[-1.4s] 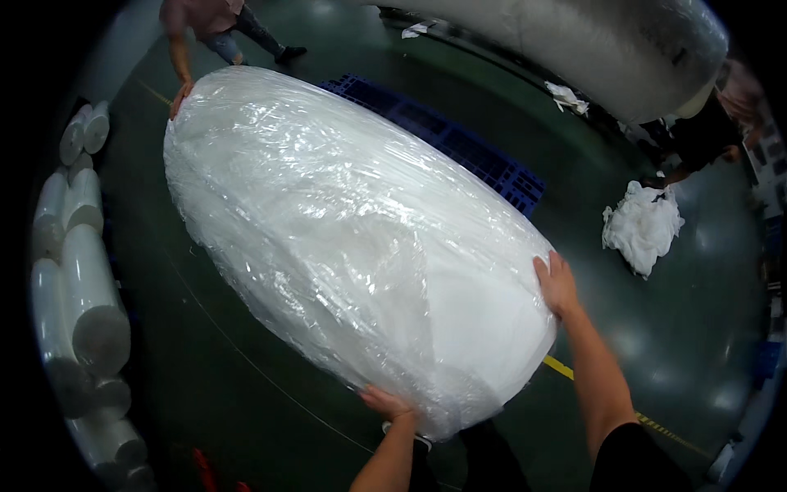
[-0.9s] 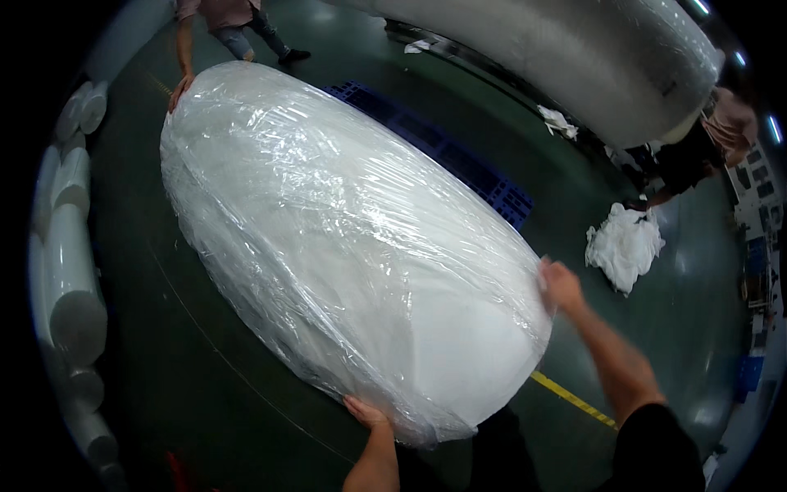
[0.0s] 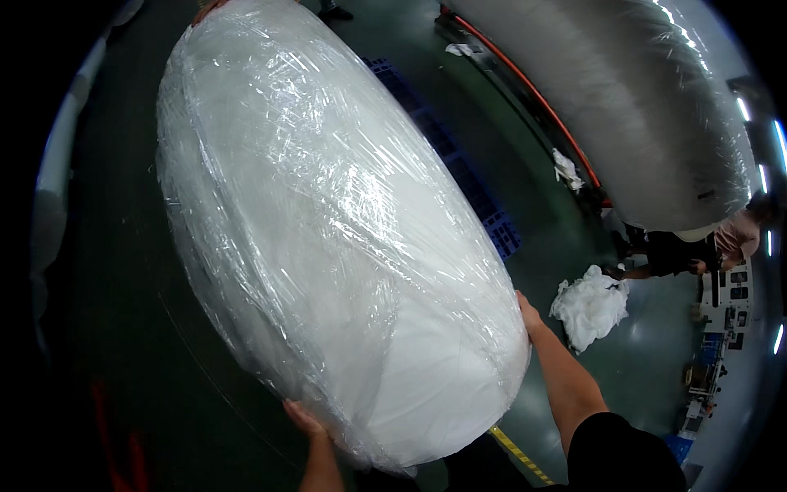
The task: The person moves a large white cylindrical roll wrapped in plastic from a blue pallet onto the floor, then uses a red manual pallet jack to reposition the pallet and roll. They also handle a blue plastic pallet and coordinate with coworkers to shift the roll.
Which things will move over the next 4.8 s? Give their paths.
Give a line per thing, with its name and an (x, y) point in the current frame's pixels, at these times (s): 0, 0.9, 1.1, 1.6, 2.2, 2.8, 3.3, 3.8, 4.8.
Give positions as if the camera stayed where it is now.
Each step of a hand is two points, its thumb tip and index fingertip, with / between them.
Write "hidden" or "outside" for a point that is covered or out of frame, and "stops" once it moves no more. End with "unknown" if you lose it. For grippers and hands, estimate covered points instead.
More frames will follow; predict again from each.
left hand: (288, 402)/(284, 397) (291, 398)/(298, 396) (293, 400)/(302, 397) (294, 397)/(306, 389) (297, 397)/(297, 393) (293, 392)/(303, 391) (295, 396)/(309, 393) stops
right hand: (520, 290)/(507, 300) (512, 302)/(500, 308) (517, 302)/(505, 307) (527, 302)/(514, 310) (526, 307)/(518, 309) (526, 306)/(518, 308) (530, 301)/(518, 307) (535, 306)/(521, 310) (543, 307)/(529, 310)

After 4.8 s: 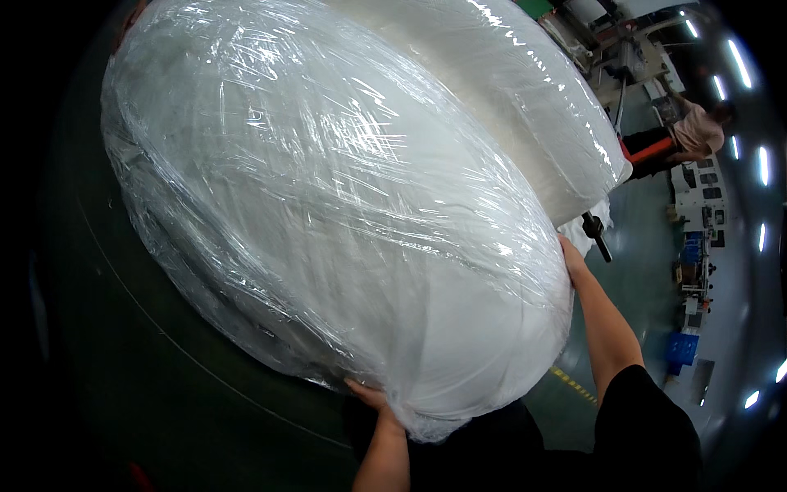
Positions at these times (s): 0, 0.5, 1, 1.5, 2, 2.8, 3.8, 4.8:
large white roll in wrinkled plastic wrap: (332, 203) (330, 208) (304, 212) (276, 201) (290, 138) stops
left hand: (349, 380)/(356, 373) (359, 379)/(354, 363) (326, 392)/(316, 392) (411, 391)/(391, 391) (479, 387)/(466, 377) outside/(438, 488) (206, 489)/(209, 487) (58, 312)/(61, 319)
right hand: (558, 235)/(544, 239) (555, 235)/(546, 238) (539, 237)/(537, 238) (537, 261)/(529, 257) (564, 339)/(561, 340) (469, 375)/(480, 373) (233, 380)/(257, 382) (75, 182)/(85, 183)

